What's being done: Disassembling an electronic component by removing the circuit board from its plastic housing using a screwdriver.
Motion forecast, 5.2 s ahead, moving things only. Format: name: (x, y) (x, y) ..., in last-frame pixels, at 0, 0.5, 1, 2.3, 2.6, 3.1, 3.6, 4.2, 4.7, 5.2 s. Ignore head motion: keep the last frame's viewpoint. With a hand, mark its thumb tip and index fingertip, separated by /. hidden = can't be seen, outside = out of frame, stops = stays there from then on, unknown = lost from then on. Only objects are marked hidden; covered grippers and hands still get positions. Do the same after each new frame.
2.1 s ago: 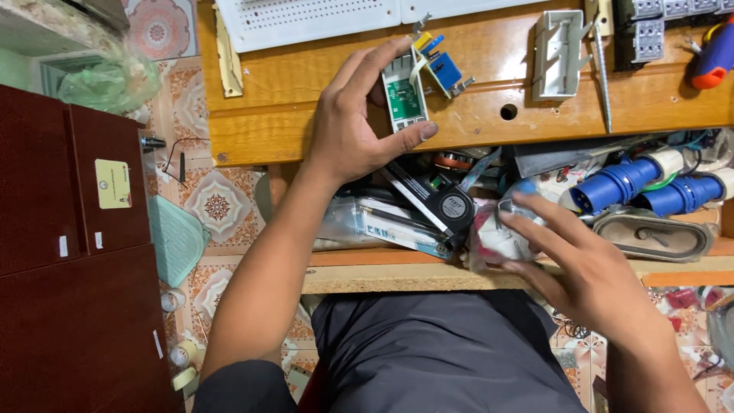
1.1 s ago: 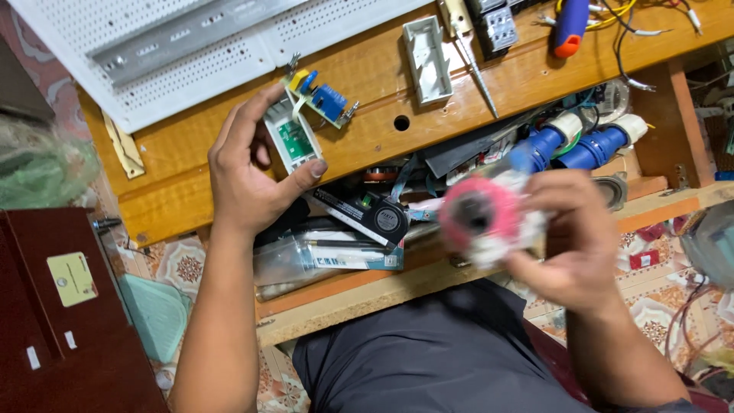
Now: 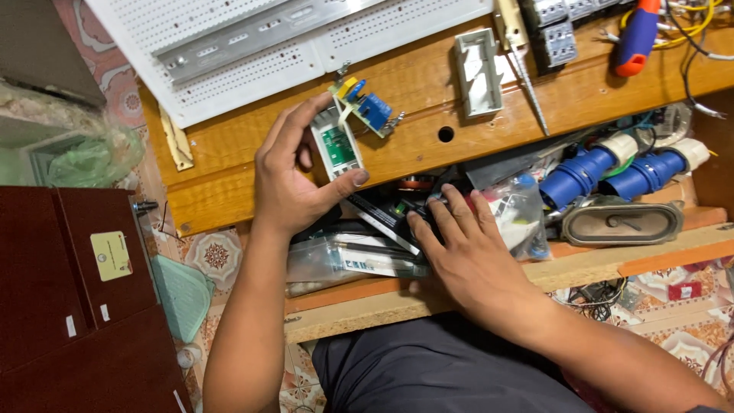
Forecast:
clear bag with red and white part: (514, 220) (514, 220) (479, 232) (379, 212) stops
black laser level with tape measure: (396, 218) (338, 260) (358, 244) stops
blue industrial plug with white cap: (583, 172) (583, 172) (583, 172) (502, 234) (481, 259) stops
oval speaker: (620, 224) (620, 224) (620, 224) (620, 224) (620, 224) (677, 223) (722, 200) (725, 197) (718, 197) (717, 196)
yellow and white Kodak packet: (520, 186) (520, 186) (520, 186) (520, 186) (520, 186) (520, 186) (544, 183) (493, 232) (475, 244) (543, 260)
left hand: (363, 175)/(326, 99) (363, 174)/(329, 100) (360, 172)/(327, 102) (351, 167)/(317, 106) (350, 168)/(313, 103) (374, 179)/(333, 129) (553, 196)/(556, 181) (475, 242)/(482, 233) (441, 253)/(439, 243) (486, 287)/(491, 271)
right hand: (405, 292)/(411, 219) (377, 357)/(359, 318) (496, 260)/(501, 233) (483, 286)/(478, 269) (530, 262)/(513, 241) (726, 221)/(709, 205) outside outside outside outside

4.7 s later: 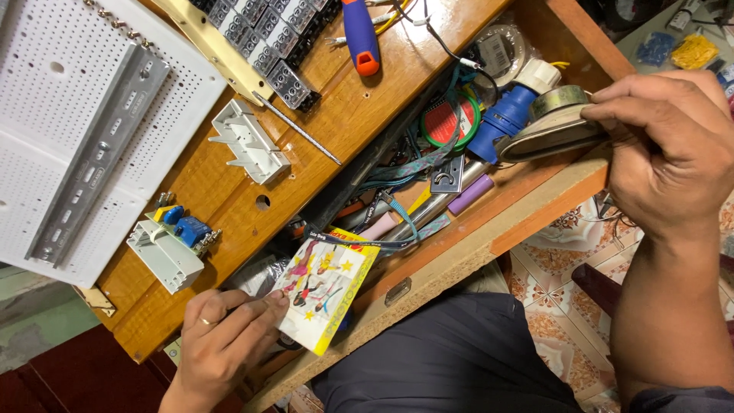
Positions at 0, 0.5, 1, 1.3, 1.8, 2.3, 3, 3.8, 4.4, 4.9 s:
oval speaker: (553, 126) (550, 126) (549, 126) (550, 124) (486, 191) (484, 195) (484, 195) hidden hidden hidden
yellow and white Kodak packet: (325, 288) (348, 301) (375, 247) (377, 226) (353, 246) (353, 246) (353, 246) hidden hidden hidden
wooden drawer: (396, 243) (396, 243) (396, 243) (396, 243) (396, 243) (394, 243) (366, 219) (434, 86) hidden hidden
left hand: (287, 316)/(279, 309) (314, 344)/(313, 327) (338, 286)/(338, 269) (337, 255)/(339, 243) (383, 346)/(380, 317) (355, 337)/(330, 308) (314, 306)/(278, 296) unknown
right hand: (612, 95)/(590, 110) (605, 95)/(584, 110) (627, 118)/(582, 108) (628, 114)/(585, 107) (535, 176)/(502, 170) (620, 137)/(626, 128) (598, 84)/(601, 69) (549, 72)/(545, 63) (550, 17)/(554, 1) outside

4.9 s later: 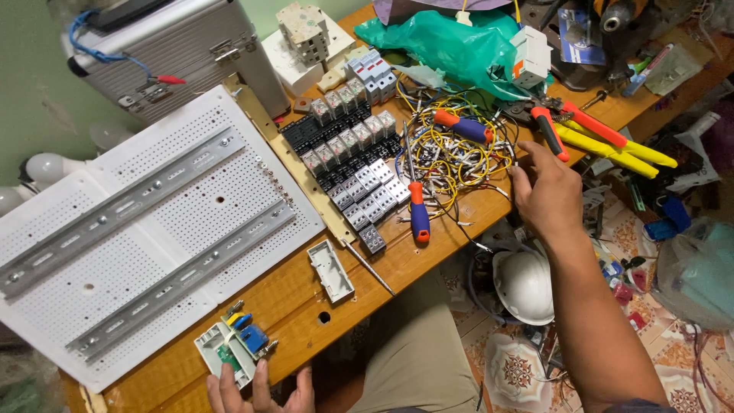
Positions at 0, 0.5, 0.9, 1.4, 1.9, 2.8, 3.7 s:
blue and orange screwdriver: (462, 125) (462, 125) (462, 125) (462, 125) (462, 125) (462, 125) (504, 161)
short wire with white terminals: hidden (511, 109) (460, 49) (451, 150) (422, 77) (481, 140) hidden
left hand: (302, 368)/(259, 360) (304, 363)/(269, 369) stops
right hand: (515, 170)/(522, 143) (521, 134)/(517, 125) (488, 73)/(482, 48) (453, 146)/(446, 139) (421, 70)/(412, 69) (490, 143)/(484, 139) (484, 174)/(487, 158)

